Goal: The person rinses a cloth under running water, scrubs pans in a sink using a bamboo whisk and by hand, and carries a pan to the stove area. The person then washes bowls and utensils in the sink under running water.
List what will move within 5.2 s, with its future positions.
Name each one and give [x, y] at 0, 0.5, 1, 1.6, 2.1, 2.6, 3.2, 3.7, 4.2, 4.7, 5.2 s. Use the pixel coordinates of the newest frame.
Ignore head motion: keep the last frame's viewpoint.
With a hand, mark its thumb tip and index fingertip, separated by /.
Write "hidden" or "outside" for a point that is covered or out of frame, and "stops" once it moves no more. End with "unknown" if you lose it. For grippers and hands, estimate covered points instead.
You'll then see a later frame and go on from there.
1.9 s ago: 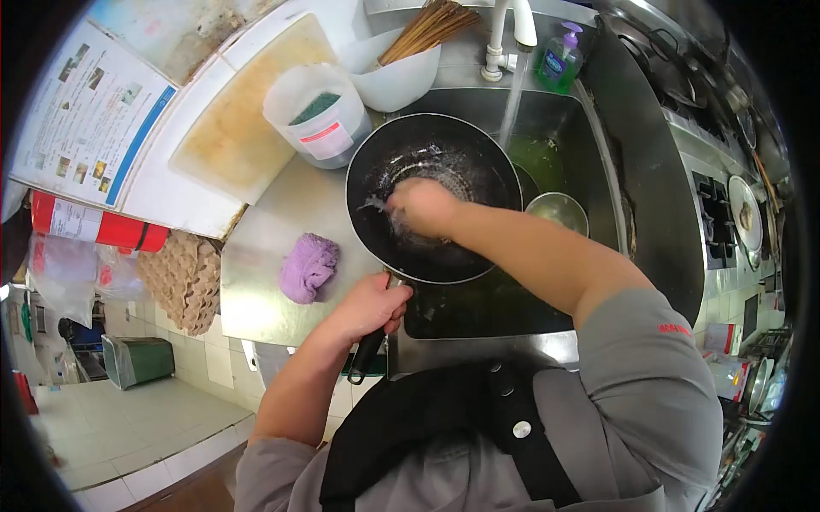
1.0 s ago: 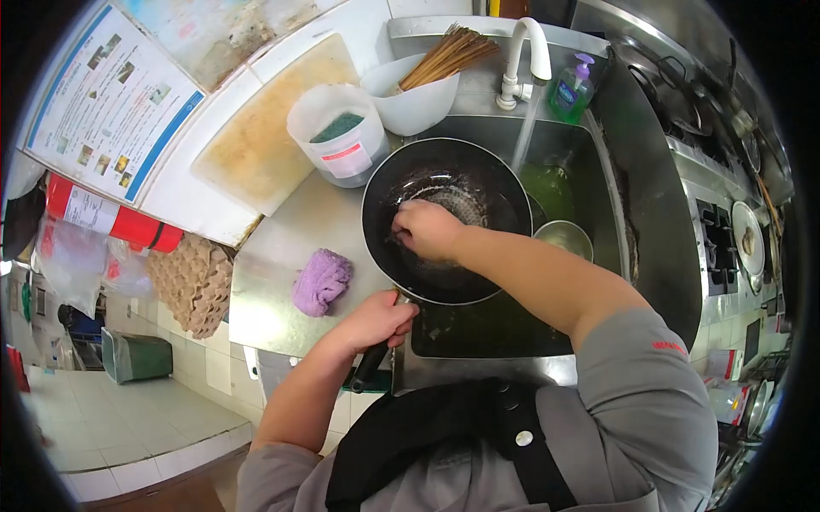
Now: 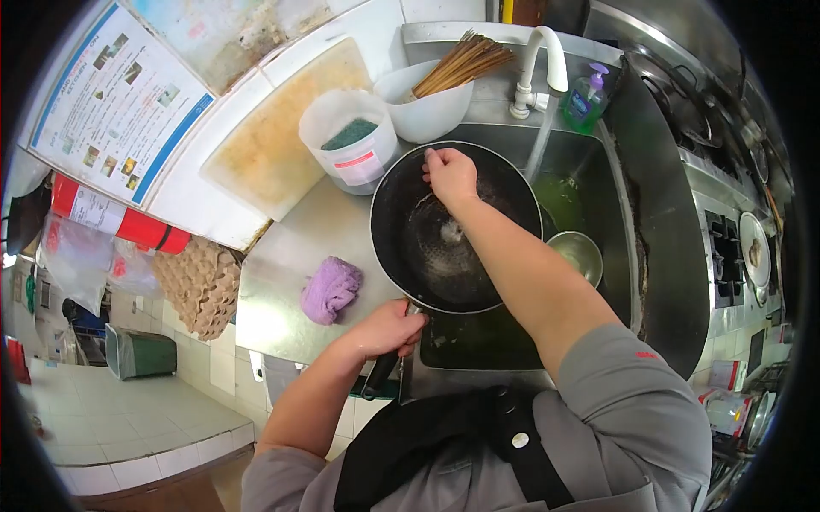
black frying pan with yellow exterior: [456, 227] [456, 226] [476, 226] [589, 205] [555, 196] [515, 186] [499, 175] [505, 174] [510, 181] [539, 228] [539, 227]
left hand: [425, 321]/[415, 331] [426, 322]/[417, 329] [442, 315]/[432, 323] [545, 283]/[536, 283] [514, 281]/[509, 280] [478, 269]/[471, 272] [448, 256]/[440, 247] [456, 252]/[445, 246] [473, 265]/[465, 268] [494, 310]/[487, 314] [490, 299]/[486, 298]
right hand: [427, 150]/[426, 163] [384, 242]/[383, 241] [431, 179]/[422, 172] [541, 141]/[542, 143] [507, 169]/[507, 159] [500, 196]/[502, 180] [509, 221]/[509, 210] [474, 244]/[471, 239] [469, 240]/[469, 239] [488, 163]/[486, 169] [538, 181]/[540, 199]

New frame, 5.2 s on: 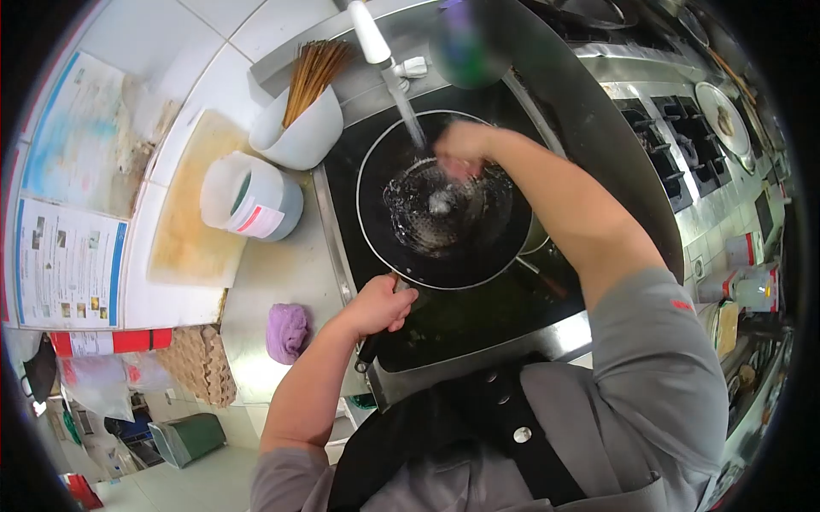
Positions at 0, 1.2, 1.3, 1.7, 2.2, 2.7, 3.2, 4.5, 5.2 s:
black frying pan with yellow exterior: [445, 201] [412, 177] [405, 180] [390, 243] [428, 260] [643, 456] [742, 414] [626, 260] [626, 265]
left hand: [417, 294]/[417, 292] [409, 258]/[401, 266] [413, 255]/[406, 261] [434, 286]/[434, 294] [413, 382]/[411, 363] [496, 418]/[487, 396] [604, 368]/[608, 332] [586, 345]/[587, 329] [587, 339]/[600, 307]
right hand: [433, 151]/[445, 167] [472, 222]/[490, 242] [450, 243]/[458, 270] [412, 264]/[408, 279] [504, 342]/[508, 325] [659, 407]/[687, 381] [699, 417]/[692, 424] [591, 276]/[598, 268] [573, 320]/[570, 324]

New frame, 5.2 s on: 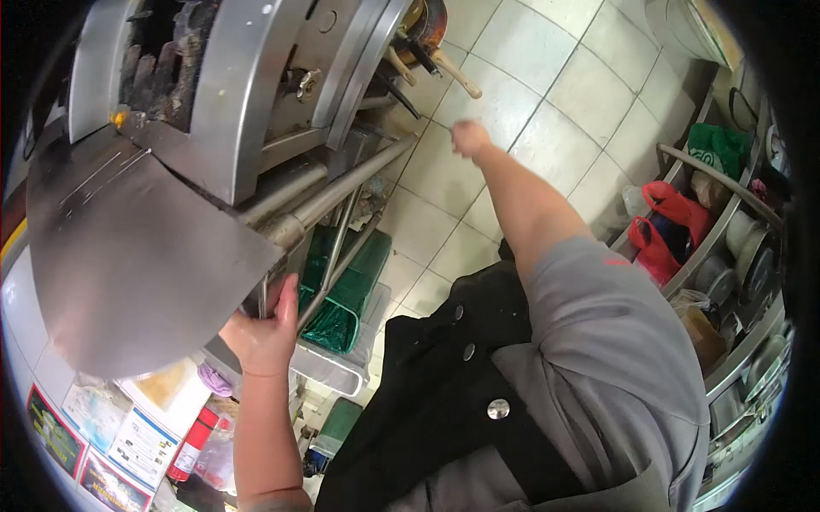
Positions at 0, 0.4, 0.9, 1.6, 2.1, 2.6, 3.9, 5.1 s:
black frying pan with yellow exterior: [198, 238] [198, 238] [198, 238] [198, 238] [198, 238] [198, 238] [213, 228] [187, 216]
metal ladle with wooden handle: [199, 191] [199, 191] [199, 191] [199, 191] [199, 191] [199, 191] [170, 230] [163, 274]
small steel bowl: hidden hidden [208, 236] [208, 236] [213, 230] [170, 222] [195, 175] [224, 218]
left hand: [290, 281]/[227, 264] [286, 285]/[215, 275] [238, 325]/[189, 307] [228, 244]/[245, 237] [223, 247]/[228, 252] [161, 240]/[173, 235] [226, 208]/[242, 194] [222, 237]/[230, 236]
right hand: [451, 133]/[452, 140] [513, 206]/[519, 206] [237, 389]/[230, 390] [224, 327]/[201, 318] [226, 325]/[202, 316] stops

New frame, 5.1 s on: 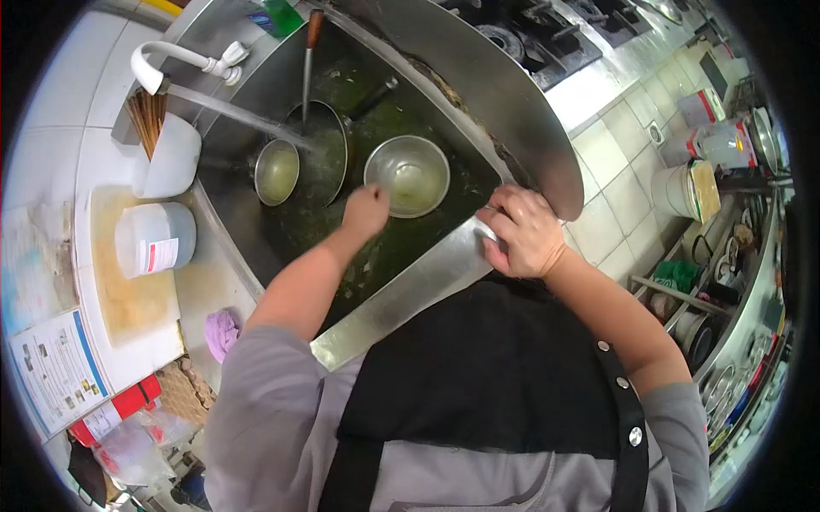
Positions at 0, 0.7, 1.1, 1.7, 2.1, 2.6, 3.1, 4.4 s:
left hand: [385, 190]/[379, 196] [375, 192]/[369, 189] [376, 191]/[371, 186] [377, 192]/[372, 185] [375, 192]/[369, 186] [374, 196]/[369, 191] [382, 200]/[375, 197] [391, 157]/[390, 142]
right hand: [492, 240]/[486, 218] [490, 241]/[479, 214] [489, 243]/[480, 214] [488, 244]/[481, 216] [488, 244]/[480, 216] [492, 240]/[481, 216] [485, 237]/[471, 211] [486, 238]/[472, 213]

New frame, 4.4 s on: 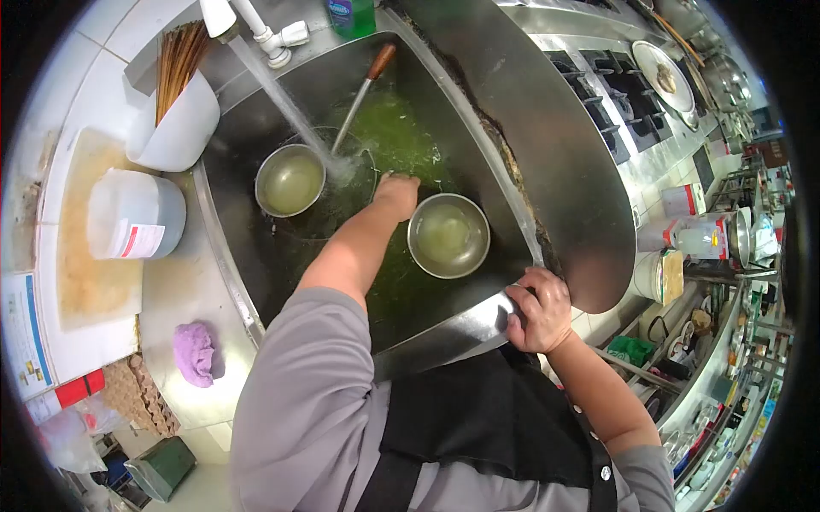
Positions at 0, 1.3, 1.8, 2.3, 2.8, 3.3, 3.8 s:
black frying pan with yellow exterior: [328, 189] [380, 236] [397, 247] [386, 234] [360, 204] stops
bamboo whisk brush: [178, 68] [178, 68] [178, 68] [178, 68] [171, 66] [130, 68] [88, 164]
left hand: [411, 201]/[412, 185] [259, 179]/[285, 194] [352, 310]/[343, 296] [372, 347]/[354, 316] [148, 108]/[132, 98] [129, 74]/[122, 79] [75, 204]/[84, 174]
right hand: [513, 314]/[510, 291] [518, 325]/[521, 309] [519, 327]/[523, 309] [518, 329]/[521, 316] [513, 322]/[514, 305] [512, 322]/[512, 301] [481, 282]/[487, 261]

